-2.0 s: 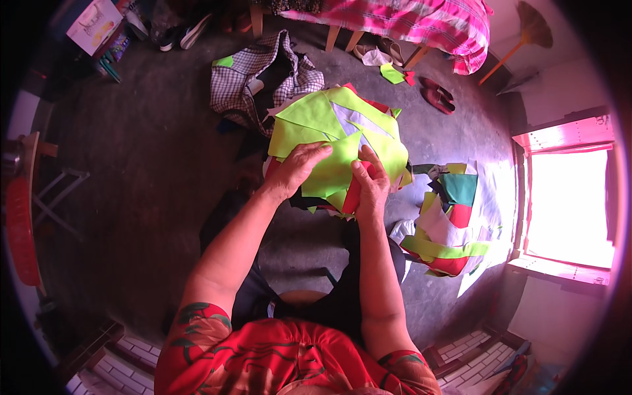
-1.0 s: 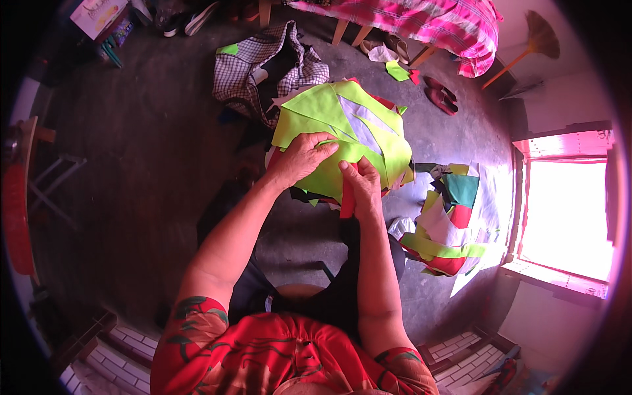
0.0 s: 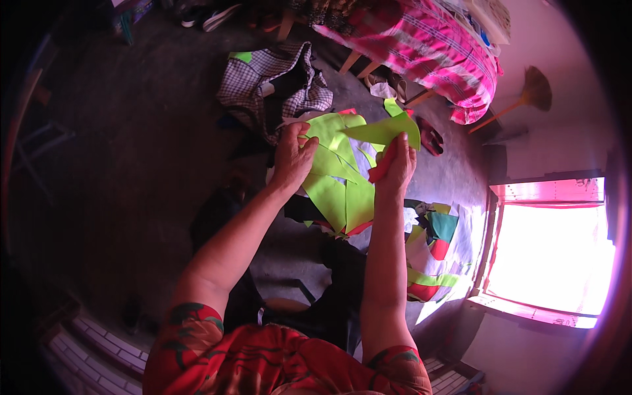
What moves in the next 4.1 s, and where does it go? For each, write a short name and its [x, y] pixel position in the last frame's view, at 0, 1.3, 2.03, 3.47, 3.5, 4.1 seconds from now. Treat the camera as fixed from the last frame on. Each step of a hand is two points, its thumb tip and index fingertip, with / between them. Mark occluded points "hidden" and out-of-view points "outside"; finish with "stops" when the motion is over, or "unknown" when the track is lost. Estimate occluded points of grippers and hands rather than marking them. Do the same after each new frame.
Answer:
red rectangular fabric scrap: [381, 166] [375, 198] [388, 206] [351, 179] [351, 180] [350, 169]
lime green fabric scrap: [387, 130] [370, 152] stops
left hand: [313, 139]/[307, 127] [321, 142]/[319, 137] [322, 143]/[321, 139] [344, 170]/[340, 170] [344, 170]/[339, 170] [327, 155]/[318, 139]
right hand: [405, 134]/[397, 139] [390, 176]/[387, 178] [396, 183]/[401, 179] [371, 180]/[371, 169] [369, 180]/[370, 169] [354, 176]/[364, 166]

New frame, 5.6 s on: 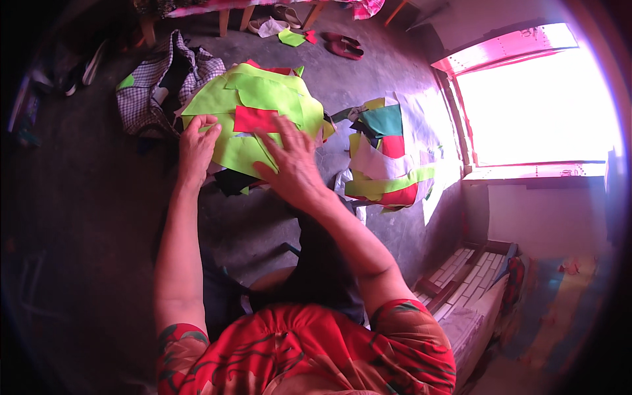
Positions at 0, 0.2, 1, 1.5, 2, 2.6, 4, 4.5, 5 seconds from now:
left hand: [219, 126]/[216, 123] [226, 128]/[223, 125] [252, 152]/[253, 126] [249, 163]/[257, 132] [247, 164]/[256, 133] [248, 163]/[255, 133] [250, 162]/[252, 132] [249, 164]/[251, 134] [260, 155]/[265, 137]
right hand: [263, 164]/[264, 128] [355, 153]/[368, 131] [373, 159]/[395, 144] [369, 157]/[392, 142] stops

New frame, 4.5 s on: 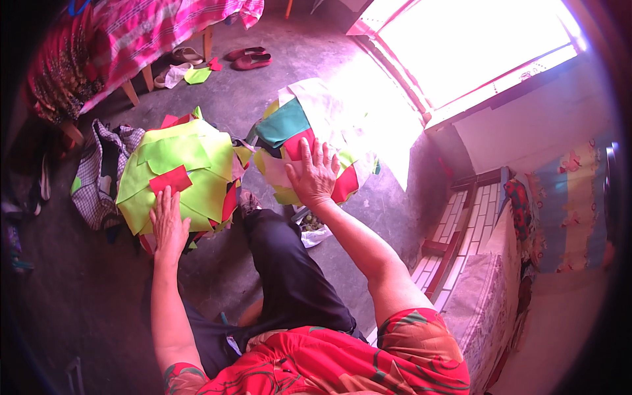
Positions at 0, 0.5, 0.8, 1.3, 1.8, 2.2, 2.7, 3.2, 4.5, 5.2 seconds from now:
left hand: [187, 220]/[176, 194] [188, 210]/[183, 193] [210, 205]/[208, 189] [307, 135]/[306, 122] [304, 135]/[301, 126] [306, 139]/[306, 128] [306, 140]/[307, 127] [313, 141]/[313, 126] stops
right hand: [290, 167]/[306, 140] [291, 167]/[307, 141] [287, 168]/[303, 140] [288, 165]/[306, 141] [292, 180]/[312, 149] [319, 241]/[318, 235] [312, 226]/[311, 224] [308, 232]/[311, 233] [296, 231]/[296, 230] [295, 235]/[296, 232]

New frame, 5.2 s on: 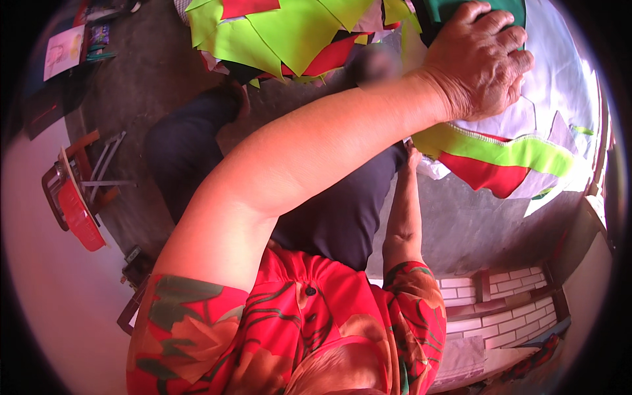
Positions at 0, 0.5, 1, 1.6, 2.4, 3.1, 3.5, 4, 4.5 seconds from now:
green grape: hidden hidden hidden hidden [413, 159] [417, 178] [404, 183] [382, 181] [299, 146]
left hand: [521, 74]/[527, 47] [529, 82]/[533, 54] [520, 74]/[523, 46] [522, 76]/[525, 46] [521, 76]/[526, 47] [518, 78]/[526, 45] [406, 182]/[407, 154] [381, 191]/[392, 171] [293, 154]/[308, 121]
right hand: [404, 142]/[408, 139] [414, 163]/[413, 166] [413, 157]/[414, 158] [417, 148]/[422, 149] [419, 155]/[414, 157] [417, 191]/[420, 168] [393, 195]/[415, 176] [423, 195]/[427, 178] [401, 168]/[412, 161]

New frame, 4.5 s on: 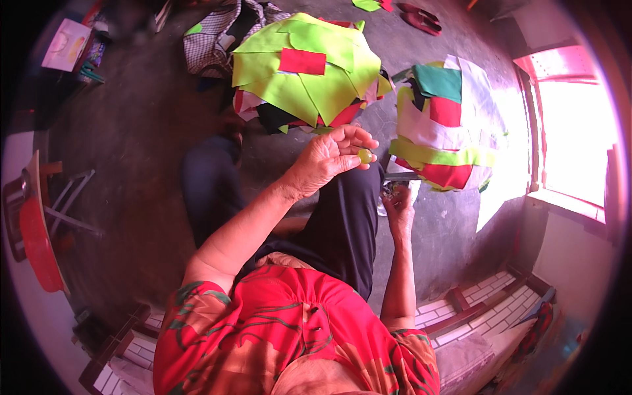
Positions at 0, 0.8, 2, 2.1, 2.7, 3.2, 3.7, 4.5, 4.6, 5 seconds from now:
green grape: [364, 155] hidden [173, 17] [174, 16] [190, 13] [168, 14] [134, 23] [130, 34] [131, 35] [121, 35]
left hand: [362, 159]/[370, 141] [324, 166]/[324, 131] [166, 26]/[173, 3] [164, 23]/[173, 4] [168, 22]/[187, 1] [168, 23]/outside [122, 36]/[129, 5] [150, 33]/[128, 22] [150, 32]/[129, 23] [127, 34]/[127, 17]
right hand: [387, 196]/[393, 190] [335, 155]/[337, 153] [235, 174]/[236, 164] [237, 182]/[233, 163] [244, 165]/[247, 157] [233, 173]/[231, 170] [236, 174]/[236, 170] [234, 174]/[231, 165] stops

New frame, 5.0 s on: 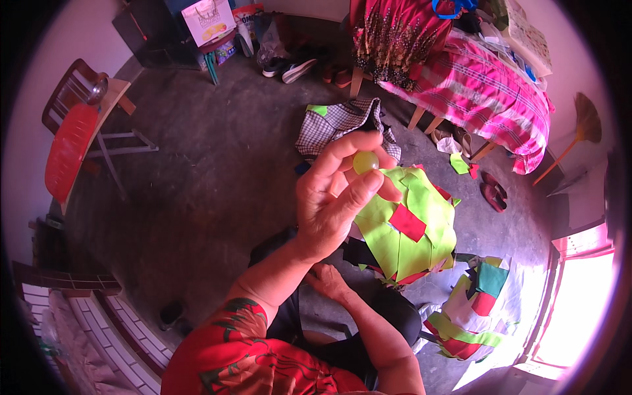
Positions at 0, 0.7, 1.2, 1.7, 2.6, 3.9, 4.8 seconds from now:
green grape: [365, 163] [370, 168] [350, 367] hidden hidden hidden hidden
dark purple grape: hidden hidden hidden hidden [388, 245] [367, 184] [362, 183]
left hand: [376, 175]/[378, 147] [344, 166]/[377, 135] [314, 367]/[338, 354] [315, 371]/[343, 369] [391, 258]/[403, 229] [374, 194]/[369, 178] [370, 184]/[377, 177]
right hand: [304, 276]/[303, 267] [306, 274]/[305, 264] [313, 279]/[312, 269] [329, 268]/[324, 259] [412, 231]/[392, 216] [393, 229]/[380, 216] [320, 280]/[318, 278]

